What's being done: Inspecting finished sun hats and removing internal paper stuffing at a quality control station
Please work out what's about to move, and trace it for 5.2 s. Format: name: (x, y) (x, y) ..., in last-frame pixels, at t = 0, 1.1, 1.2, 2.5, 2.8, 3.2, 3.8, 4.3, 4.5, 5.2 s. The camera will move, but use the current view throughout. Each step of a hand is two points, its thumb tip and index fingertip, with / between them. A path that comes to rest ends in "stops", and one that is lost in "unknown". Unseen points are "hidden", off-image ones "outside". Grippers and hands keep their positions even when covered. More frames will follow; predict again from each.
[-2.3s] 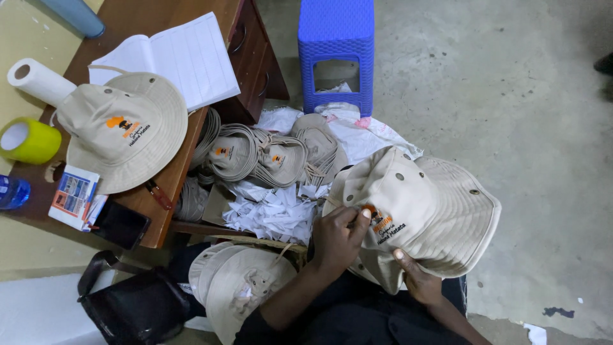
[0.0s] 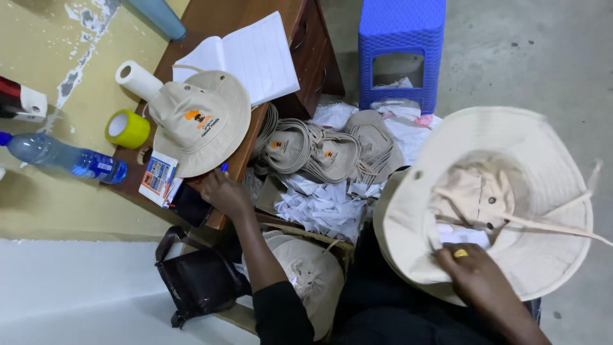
beige sun hat with logo: (488, 203) (450, 232) (455, 233) (450, 231) (463, 230) (487, 236) (521, 245) (522, 247) (524, 251) (511, 258)
white paper backing: (462, 236) (449, 259) (448, 254) (430, 258) (451, 269) (469, 277) (456, 258) (462, 254) (465, 258) (464, 260)
blue lighter: (223, 170) (239, 183) stops
left hand: (225, 175)/(217, 169) (434, 259)/(439, 261) (436, 253)/(440, 255) (428, 252)/(424, 244) (446, 261)/(436, 256) (452, 265)/(441, 259) (438, 234)/(449, 228) (454, 235)/(439, 234) (459, 240)/(452, 241) (462, 239)/(455, 236)
right hand: (417, 266)/(408, 257) (455, 257)/(462, 233) (454, 256)/(465, 238) (430, 250)/(431, 234) (445, 255)/(448, 250) (461, 251)/(461, 250) (476, 240)/(490, 248) (495, 244)/(493, 253) (484, 239)/(517, 240) (458, 225)/(458, 224)

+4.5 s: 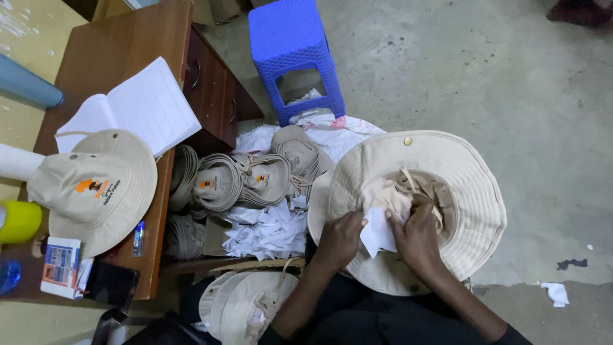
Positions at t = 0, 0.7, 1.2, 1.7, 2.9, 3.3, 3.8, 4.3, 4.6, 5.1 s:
beige sun hat with logo: (417, 211) (412, 220) (420, 219) (412, 222) (415, 220) (418, 222) (415, 222) (410, 221) (416, 199) (415, 218)
white paper backing: (377, 233) (379, 235) (376, 240) (374, 244) (373, 238) (378, 239) (381, 241) (379, 233) (384, 259) (381, 244)
left hand: (366, 219)/(363, 222) (369, 217)/(364, 217) (365, 213)/(366, 217) (373, 224)/(364, 217) (369, 229)/(361, 224) (372, 224)/(360, 233) (378, 229)/(364, 235) (380, 240)/(365, 245) (379, 257)/(370, 261) (380, 240)/(384, 233)
right hand: (388, 211)/(411, 203) (368, 205)/(369, 205) (371, 210)/(371, 208) (367, 210)/(371, 220) (365, 206)/(367, 209) (370, 219)/(375, 214) (371, 219)/(374, 217) (370, 208)/(374, 204) (399, 184)/(398, 188) (370, 208)/(384, 216)

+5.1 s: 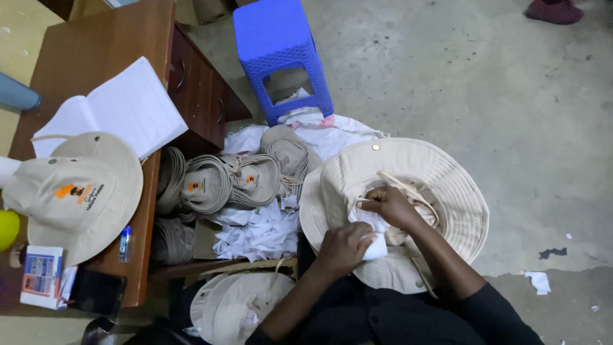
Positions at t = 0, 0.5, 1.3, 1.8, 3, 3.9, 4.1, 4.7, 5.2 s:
beige sun hat with logo: (404, 213) (406, 214) (405, 216) (403, 215) (400, 212) (399, 206) (386, 198) (289, 243) (248, 311)
beige sun hat with logo: hidden hidden hidden hidden hidden (321, 211) (321, 211) (381, 206) (367, 211)
white paper backing: (372, 240) (366, 224) (357, 218) (354, 241) (342, 243) (235, 235) hidden hidden hidden
left hand: (371, 236)/(375, 229) (352, 226)/(358, 231) (372, 231)/(370, 231) (356, 220)/(359, 221) (335, 220)/(336, 227) (236, 227)/(236, 221) (261, 206)/(262, 200) (227, 281)/(228, 275) (278, 313)/(277, 311)
right hand: (360, 205)/(374, 213) (362, 200)/(376, 211) (359, 201)/(363, 210) (362, 198)/(366, 209) (357, 226)/(357, 222) (368, 215)/(365, 210) (367, 209)/(364, 207) (402, 212)/(390, 210) (363, 229)/(364, 207)

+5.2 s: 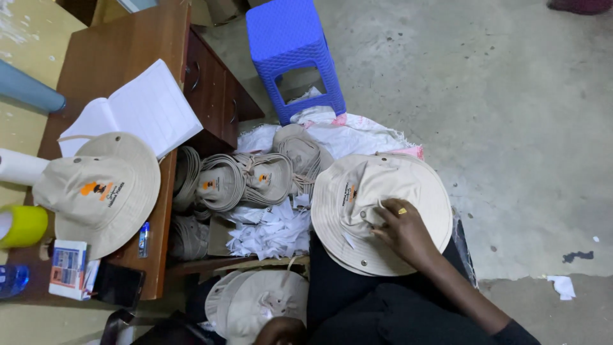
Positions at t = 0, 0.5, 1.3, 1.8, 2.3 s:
beige sun hat with logo: (381, 213) (372, 212) (384, 210) (389, 206) (411, 203)
left hand: (290, 312)/(289, 310) (275, 225)/(274, 210) (344, 185)/(339, 189) (353, 205)/(363, 187) (341, 220)/(339, 198)
right hand: (377, 230)/(378, 209) (395, 231)/(385, 225) (440, 229)/(407, 211) (402, 250)/(391, 240) (436, 245)/(434, 228)

